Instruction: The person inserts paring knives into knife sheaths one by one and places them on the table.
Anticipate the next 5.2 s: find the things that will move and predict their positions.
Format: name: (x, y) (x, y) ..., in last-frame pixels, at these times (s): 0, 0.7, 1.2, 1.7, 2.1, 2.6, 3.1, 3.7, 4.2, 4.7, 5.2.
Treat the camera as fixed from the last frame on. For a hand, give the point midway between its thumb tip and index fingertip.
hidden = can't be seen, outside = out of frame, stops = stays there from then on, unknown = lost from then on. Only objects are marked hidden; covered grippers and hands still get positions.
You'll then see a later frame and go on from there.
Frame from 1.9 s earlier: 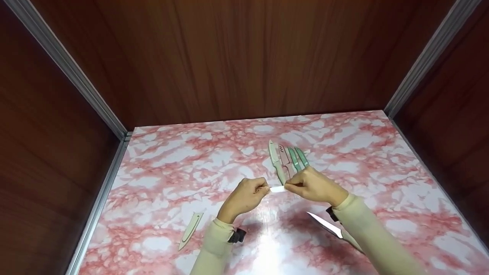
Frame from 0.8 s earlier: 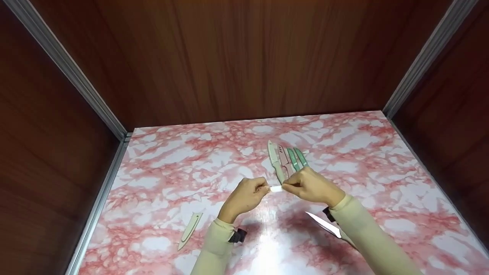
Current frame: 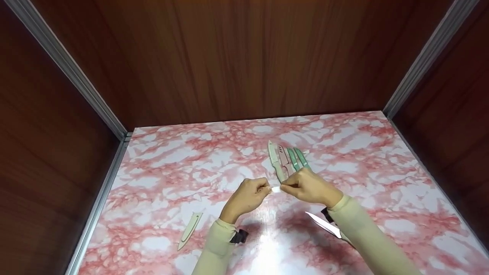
pink-handled paring knife: (280, 189) (278, 190) (277, 189) (278, 189) (282, 186) (286, 182) (290, 179) (317, 164) (329, 163) (324, 165) (318, 163)
pink knife sheath: (269, 190) (271, 190) (272, 190) (273, 189) (273, 189) (273, 188) (273, 181) (305, 159) (319, 156) (317, 157) (312, 154)
left hand: (273, 190) (275, 190) (276, 190) (278, 189) (278, 190) (277, 189) (258, 187) (228, 202) (215, 205) (210, 207) (206, 210)
right hand: (292, 188) (291, 188) (290, 187) (290, 189) (288, 190) (285, 190) (293, 177) (320, 166) (331, 163) (328, 164) (323, 164)

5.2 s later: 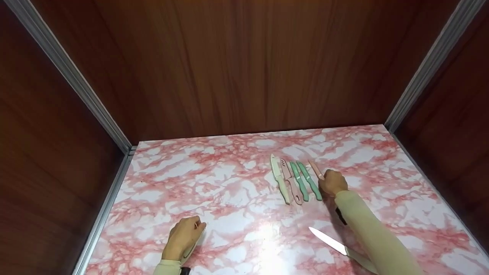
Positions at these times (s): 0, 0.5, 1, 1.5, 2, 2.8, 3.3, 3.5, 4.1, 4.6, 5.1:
cream-handled knife: (346, 251) (346, 251) (346, 251) (346, 251) (346, 251) (347, 248) (345, 246) (343, 240) (323, 214) (317, 204) (308, 204)
cream knife sheath: (193, 246) (193, 246) (193, 246) (195, 237) (197, 232) (205, 230) (212, 227) (214, 225) (233, 210) (246, 208) (257, 208)
left hand: (208, 225) (204, 223) (202, 231) (201, 230) (203, 231) (213, 228) (220, 227) (222, 223) (239, 208) (253, 207) (260, 209)
right hand: (326, 178) (326, 176) (332, 181) (335, 209) (342, 236) (353, 251) (351, 247) (348, 242) (328, 214) (319, 203) (313, 202)

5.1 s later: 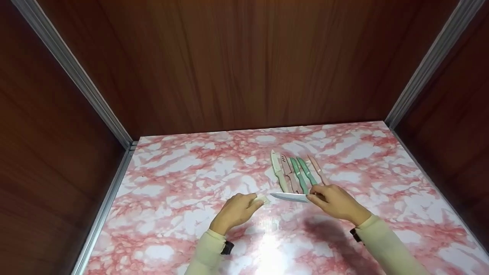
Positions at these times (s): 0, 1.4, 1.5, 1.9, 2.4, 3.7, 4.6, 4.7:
cream-handled knife: (308, 198) (305, 197) (305, 197) (305, 198) (304, 199) (301, 201) (296, 200) (296, 200)

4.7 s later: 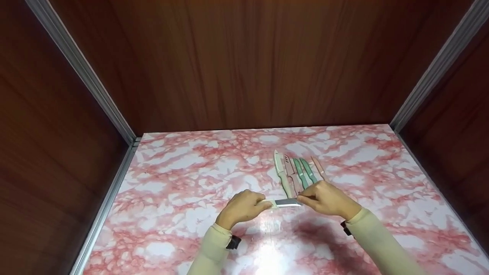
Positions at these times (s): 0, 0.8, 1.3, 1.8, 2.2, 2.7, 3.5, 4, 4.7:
cream-handled knife: (299, 202) (297, 201) (295, 202) (295, 202) (294, 202) (293, 202) (290, 201) (324, 177) (346, 177)
cream knife sheath: (267, 204) (271, 203) (272, 203) (274, 203) (276, 203) (280, 202) (282, 201) (307, 173) (336, 165)
left hand: (270, 205) (273, 204) (274, 205) (274, 204) (277, 206) (280, 204) (282, 204) (242, 198) (222, 207)
right hand: (306, 200) (303, 199) (300, 200) (300, 200) (300, 201) (301, 200) (298, 200) (327, 175) (347, 175)

